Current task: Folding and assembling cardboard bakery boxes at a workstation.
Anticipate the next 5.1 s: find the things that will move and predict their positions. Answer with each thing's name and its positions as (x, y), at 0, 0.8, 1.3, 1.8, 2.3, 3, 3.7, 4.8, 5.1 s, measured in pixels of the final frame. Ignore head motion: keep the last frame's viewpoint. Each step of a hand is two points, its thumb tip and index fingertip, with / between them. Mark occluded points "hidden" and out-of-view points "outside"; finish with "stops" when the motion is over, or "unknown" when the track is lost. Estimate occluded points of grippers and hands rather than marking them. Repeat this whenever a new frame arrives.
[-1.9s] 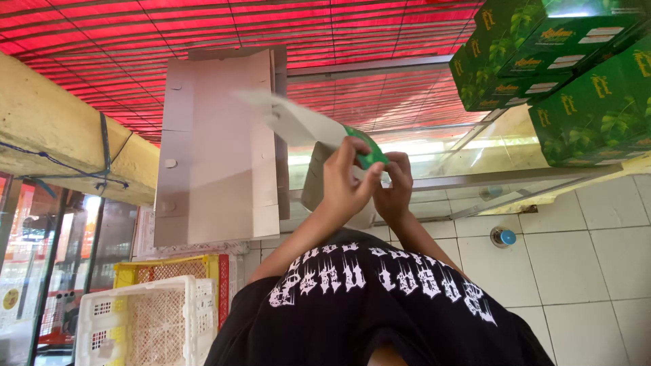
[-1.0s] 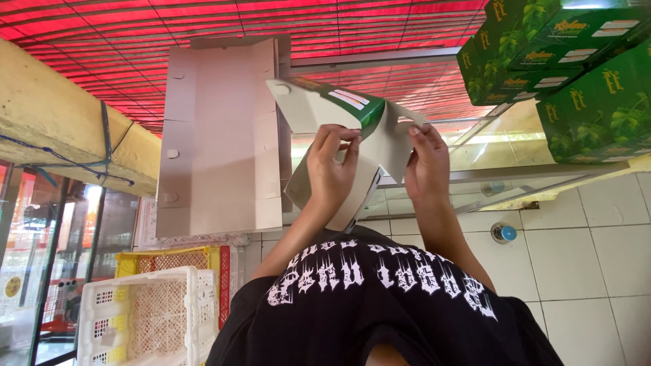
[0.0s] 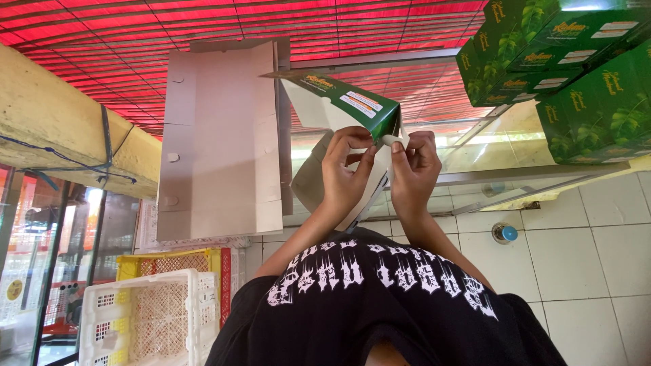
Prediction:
green printed bakery box: (341, 137) (330, 147) (327, 147) (326, 148) (357, 153) (376, 148) (380, 151) (395, 138) (397, 139)
left hand: (374, 148)/(369, 144) (369, 146)/(366, 137) (375, 150)/(375, 139) (375, 151)/(377, 138) (306, 126)/(292, 122) (322, 136)/(323, 125) (329, 139)/(332, 131) (364, 145)/(358, 140) (367, 146)/(362, 140)
right hand: (395, 145)/(401, 153) (389, 150)/(394, 146) (383, 151)/(385, 150) (375, 162)/(387, 161) (419, 149)/(429, 148) (402, 147)/(389, 158) (384, 157)/(378, 159) (376, 152)/(377, 138) (374, 152)/(377, 137)

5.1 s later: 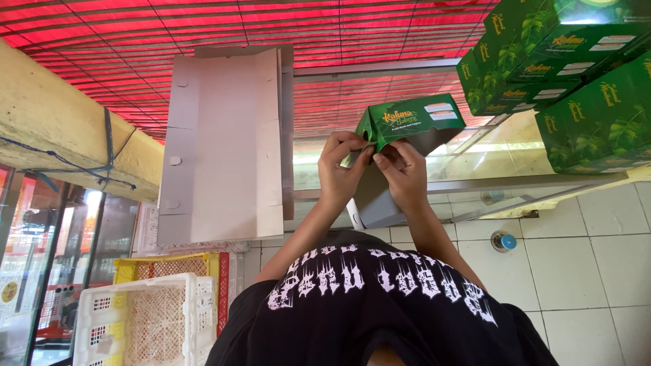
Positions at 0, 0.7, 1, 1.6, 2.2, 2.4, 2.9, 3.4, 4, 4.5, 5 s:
green printed bakery box: (399, 144) (409, 158) (406, 163) (393, 160) (390, 159) (388, 160) (376, 169) (369, 168) (371, 163) stops
left hand: (370, 150)/(364, 144) (370, 152)/(371, 146) (368, 159)/(372, 142) (346, 152)/(350, 132) (341, 153)/(345, 133) (335, 151)/(340, 140) (334, 154)/(337, 133) (328, 157)/(330, 139) (321, 144)/(321, 141) (333, 146)/(326, 140) (340, 157)/(328, 144)
right hand: (376, 156)/(379, 142) (383, 153)/(390, 138) (381, 148)/(391, 132) (373, 169)/(371, 159) (417, 182)/(437, 160) (415, 170)/(424, 158) (412, 164)/(416, 148) (402, 160)/(409, 136) (424, 160)/(421, 150) (417, 162)/(421, 147) (404, 172)/(408, 156)

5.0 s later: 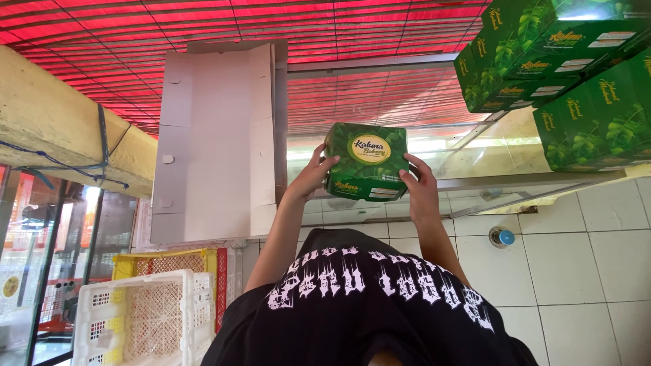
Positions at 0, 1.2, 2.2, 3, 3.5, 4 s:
green printed bakery box: (366, 160) (373, 157) (373, 158) (372, 158) (361, 133) (360, 128)
left hand: (337, 157)/(324, 144) (349, 166)/(335, 150) (349, 166)/(335, 150) (348, 166)/(335, 150) (337, 159)/(318, 140) (348, 166)/(320, 147)
right hand: (401, 172)/(406, 156) (408, 171)/(410, 157) (408, 169)/(410, 155) (407, 169)/(409, 156) (407, 159)/(406, 148) (382, 163)/(373, 157)

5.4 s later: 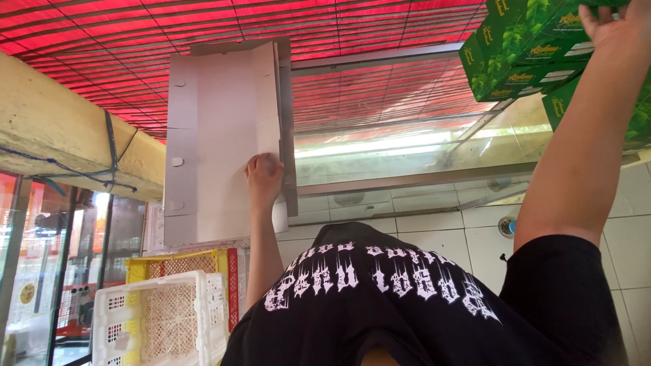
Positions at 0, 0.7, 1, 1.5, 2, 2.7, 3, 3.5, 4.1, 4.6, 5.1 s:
green printed bakery box: (575, 10) outside stops
flat grey cardboard box blank: (224, 145) (225, 147) (223, 149) (225, 143) (251, 121) (348, 124) (347, 125) (346, 117) (343, 129) (339, 127) (336, 127)
left hand: (281, 166)/(267, 154) (276, 175)/(274, 162) (271, 174)/(268, 162) (231, 169)/(231, 164) (273, 161)/(266, 144) (408, 194)/(396, 158) (392, 215)/(400, 175) (383, 191)/(386, 186) (379, 193)/(373, 189) (379, 188)/(371, 189) (377, 187)/(370, 191)
right hand: outside (611, 24)/(608, 32) (397, 155)/(415, 136) (387, 161)/(389, 145) (387, 160)/(390, 144) (403, 164)/(399, 160) (401, 163)/(397, 158) (402, 168)/(400, 175) (395, 181)/(396, 188) (389, 186)/(391, 191) (385, 183)/(385, 189)

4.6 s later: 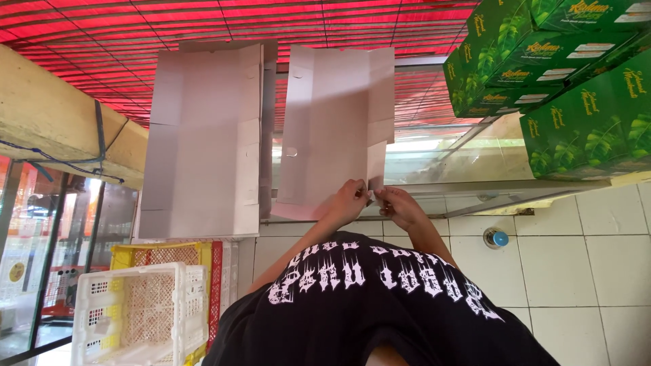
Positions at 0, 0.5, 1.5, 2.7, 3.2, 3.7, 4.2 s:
left hand: (370, 192)/(363, 193) (368, 192)/(361, 194) (373, 194)/(366, 196) (371, 186)/(373, 184) (376, 182)/(377, 183) stops

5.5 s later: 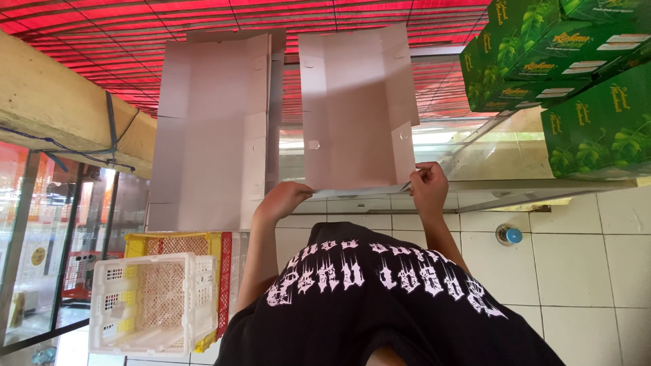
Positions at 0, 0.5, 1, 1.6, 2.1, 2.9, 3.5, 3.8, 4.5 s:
left hand: (307, 195)/(311, 192) (311, 195)/(302, 192) (318, 197)/(319, 188) (325, 194)/(326, 189) (329, 197)/(329, 194) (329, 196)/(329, 193) (326, 202)/(329, 195) (313, 208)/(331, 192) (330, 190)/(333, 192)
right hand: (413, 173)/(415, 168) (410, 172)/(413, 168) (406, 172)/(410, 165) (359, 203)/(356, 193) (357, 200)/(353, 195) (358, 198)/(353, 193) (358, 199)/(354, 194) (357, 201)/(354, 196) (356, 193)/(360, 192)

